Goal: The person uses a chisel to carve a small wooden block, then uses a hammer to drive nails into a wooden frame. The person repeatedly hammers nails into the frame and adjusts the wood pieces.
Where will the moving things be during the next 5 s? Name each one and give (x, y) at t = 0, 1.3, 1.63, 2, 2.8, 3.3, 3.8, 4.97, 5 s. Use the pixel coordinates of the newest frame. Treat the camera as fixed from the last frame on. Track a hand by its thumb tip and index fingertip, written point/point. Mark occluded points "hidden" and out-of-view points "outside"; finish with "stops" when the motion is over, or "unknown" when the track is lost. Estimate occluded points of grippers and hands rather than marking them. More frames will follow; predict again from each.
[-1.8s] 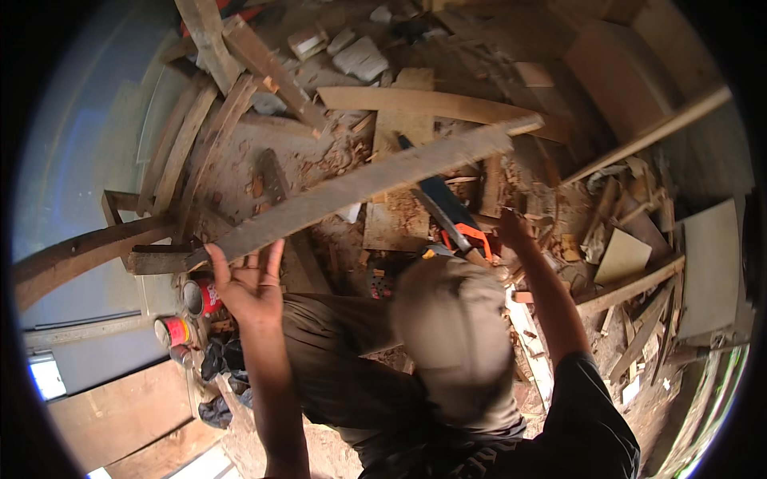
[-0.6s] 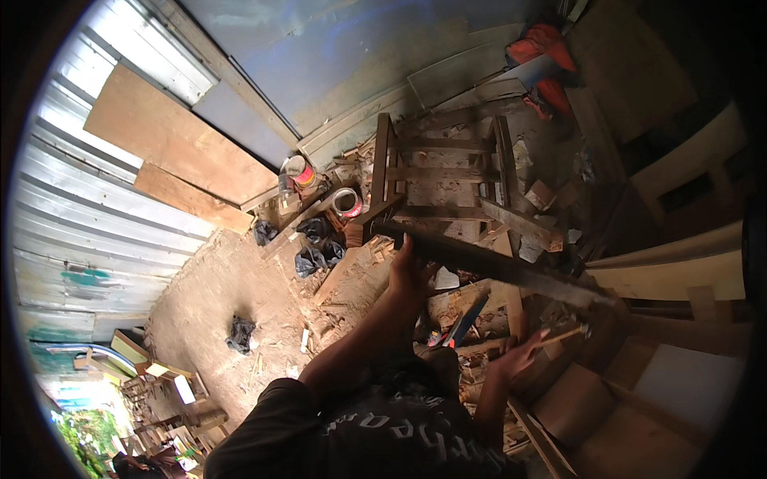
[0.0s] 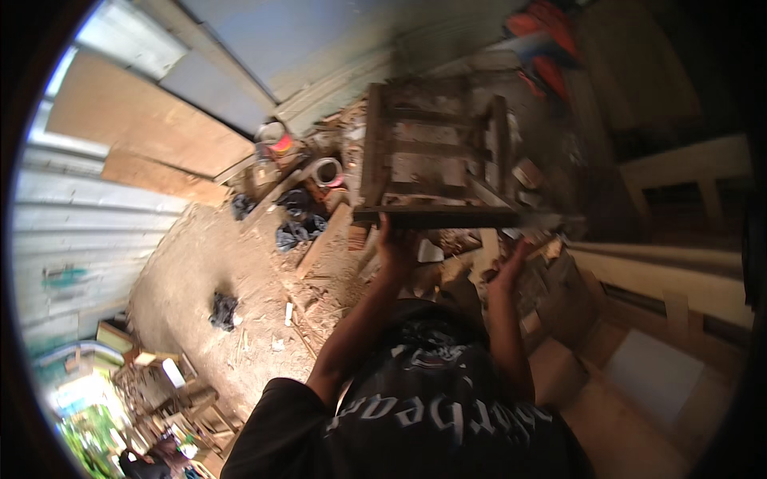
long dark wooden plank: (461, 218) (467, 220) (468, 225) (464, 227) (454, 227) (457, 230) (452, 224) (480, 233) (475, 234)
claw hammer with wooden handle: (531, 253) (566, 224) (567, 230) (567, 233) (566, 229) (575, 239) (582, 240) (576, 256) (575, 255)
left hand: (380, 215)/(396, 208) (357, 218)/(364, 206) (357, 213)/(370, 199) (362, 209)/(368, 206) (504, 246)/(503, 219) (501, 243)/(501, 223) (547, 250)/(531, 229) (471, 212)/(468, 206) (440, 211)/(437, 206)
right hand: (525, 238)/(513, 237) (554, 217)/(548, 220) (557, 224)/(549, 227) (557, 228)/(548, 229) (556, 231)/(554, 236) (575, 242)/(579, 259) (578, 244)/(572, 258) (563, 260)/(557, 266) (562, 259)/(558, 264)

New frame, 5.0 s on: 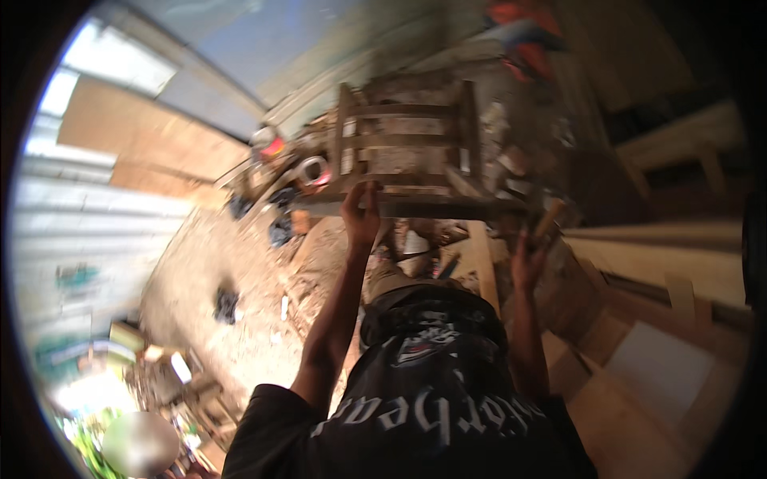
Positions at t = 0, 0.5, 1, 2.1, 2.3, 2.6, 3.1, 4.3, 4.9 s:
long dark wooden plank: (416, 207) (395, 198) (395, 206) (360, 201) (360, 201) (370, 209) (379, 211) (404, 208) (404, 210)
claw hammer with wooden handle: (542, 229) (432, 188) (347, 179) (347, 164) (360, 149) (390, 188) (380, 194) (371, 185) (371, 186)
left hand: (375, 187)/(376, 182) (296, 187)/(310, 194) (313, 199)/(311, 201) (308, 218)/(300, 207) (310, 218)/(303, 206) (309, 216)/(300, 206) (312, 217)/(310, 209) (289, 199)/(299, 202) (309, 208)/(299, 200)
right hand: (524, 233)/(524, 240) (424, 212)/(434, 220) (349, 189)/(352, 203) (354, 168)/(358, 183) (368, 158)/(373, 171) (397, 193)/(412, 195) (381, 219)/(393, 197) (369, 214)/(394, 198) (371, 213)/(392, 195)

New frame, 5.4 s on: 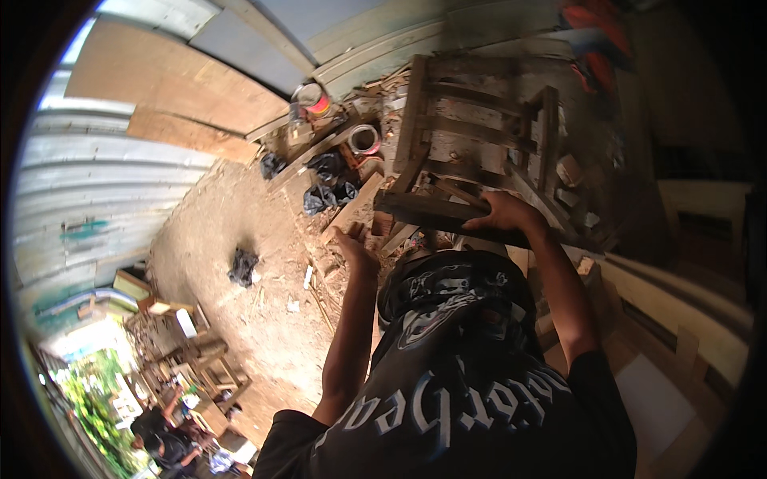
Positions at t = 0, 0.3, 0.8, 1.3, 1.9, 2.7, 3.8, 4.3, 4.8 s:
long dark wooden plank: (479, 224) (467, 222) (464, 220) (462, 220) (463, 219) (465, 218) (453, 220) stops
claw hammer with wooden handle: (469, 198) (465, 196) (471, 183) (441, 168) (454, 160) (458, 142) (451, 192) (462, 139) (445, 169)
left hand: (333, 224)/(361, 218) (417, 213)/(435, 218) (435, 208)/(437, 206) (434, 215)/(438, 212) (435, 211)/(438, 209) (436, 218)/(440, 217) (336, 231)/(364, 229) (369, 195)/(385, 201) (373, 203)/(385, 208)
right hand: (467, 229)/(483, 207) (470, 229)/(485, 202) (479, 192)/(489, 197) (458, 179)/(455, 199) (470, 164)/(469, 186) (461, 155)/(461, 178) (464, 203)/(455, 220) (468, 161)/(456, 188) (463, 173)/(463, 204)

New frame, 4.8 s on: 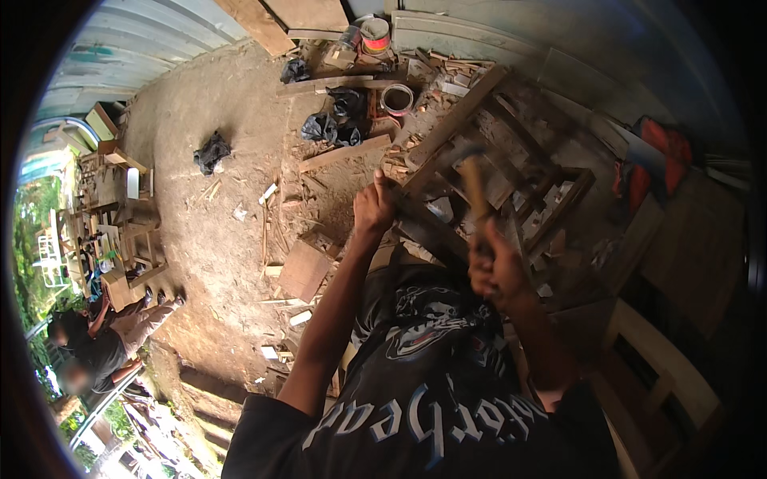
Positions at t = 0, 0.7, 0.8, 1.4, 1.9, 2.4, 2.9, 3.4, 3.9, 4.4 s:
long dark wooden plank: (455, 247) (460, 254) (457, 253) (456, 254) (458, 260) (458, 257) (458, 252) (455, 257) (459, 261) (453, 265)
claw hammer with wooden handle: (478, 204) (511, 192) (514, 202) (511, 205) (475, 229) (512, 184) (491, 195) (456, 230) (545, 194) (434, 254)
left hand: (384, 180)/(388, 187) (380, 179)/(387, 190) (381, 179)/(387, 190) (381, 188)/(385, 191) (337, 185)/(378, 186) (336, 200)/(378, 196) (332, 206)/(372, 200) (331, 214)/(368, 206) (329, 220)/(363, 212) (331, 223)/(365, 214)
right hand: (491, 219)/(473, 245) (512, 226)/(487, 250) (500, 225)/(478, 252) (489, 231)/(470, 260) (486, 239)/(471, 266) (524, 215)/(497, 236) (497, 227)/(484, 259) (483, 237)/(474, 271) (513, 226)/(490, 255) (461, 259)/(459, 293)

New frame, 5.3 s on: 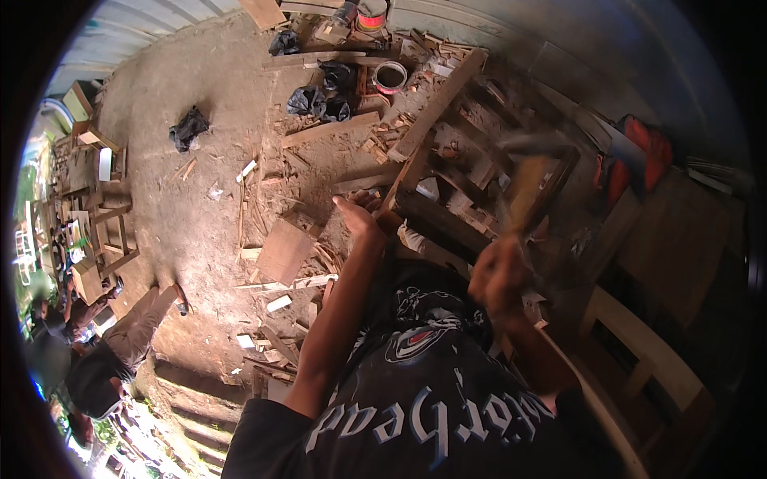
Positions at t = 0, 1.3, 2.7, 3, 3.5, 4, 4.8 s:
long dark wooden plank: (464, 239) (471, 249) (478, 246) (483, 249) (491, 269) (478, 252) (474, 252)
claw hammer with wooden handle: (523, 198) (548, 183) (508, 354) (497, 375) (533, 330) (532, 310) (535, 310)
left hand: (333, 197)/(366, 193) (361, 195)/(392, 198) (492, 265)/(486, 233) (486, 263)/(489, 237) (475, 263)/(484, 244) (526, 287)/(508, 260) (521, 305)/(513, 273)
right hand: (513, 236)/(490, 264) (535, 210)/(507, 238) (489, 358)/(472, 362) (487, 370)/(475, 373) (519, 328)/(509, 327) (531, 305)/(520, 300) (524, 296)/(520, 290)

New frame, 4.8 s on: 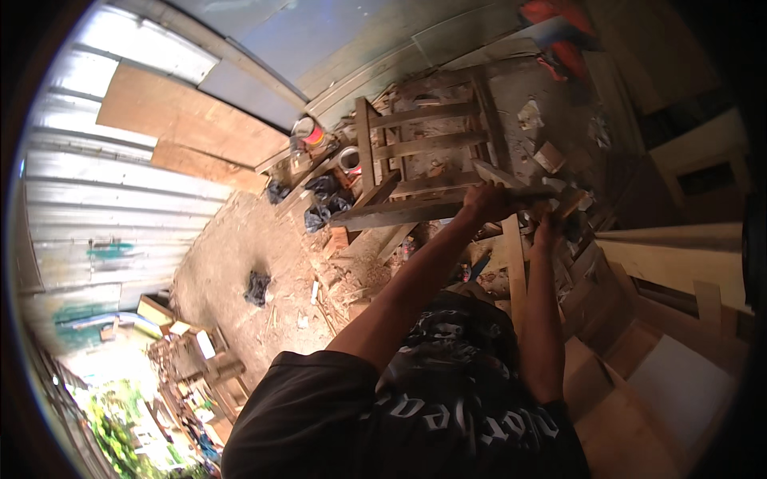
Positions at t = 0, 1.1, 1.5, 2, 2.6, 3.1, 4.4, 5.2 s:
long dark wooden plank: (446, 207) (447, 208) (445, 202) (462, 192) (446, 192) (429, 201) (485, 242) hidden
claw hammer with wooden handle: (568, 210) (561, 226) (521, 320) (484, 346) (413, 340) (416, 346) (366, 286) (357, 297)
left hand: (522, 209)/(498, 195) (503, 216)/(500, 201) (500, 213)/(495, 191) (493, 215)/(499, 181) (460, 217)/(475, 184) (421, 229)/(430, 204) (320, 259)/(321, 262) (345, 212)/(345, 211)
right hand: (544, 207)/(542, 207) (550, 222)/(542, 222) (513, 329)/(511, 332) (472, 347)/(467, 351) (398, 339)/(398, 344) (405, 344)/(398, 351) (358, 296)/(363, 304) (346, 304)/(348, 307)

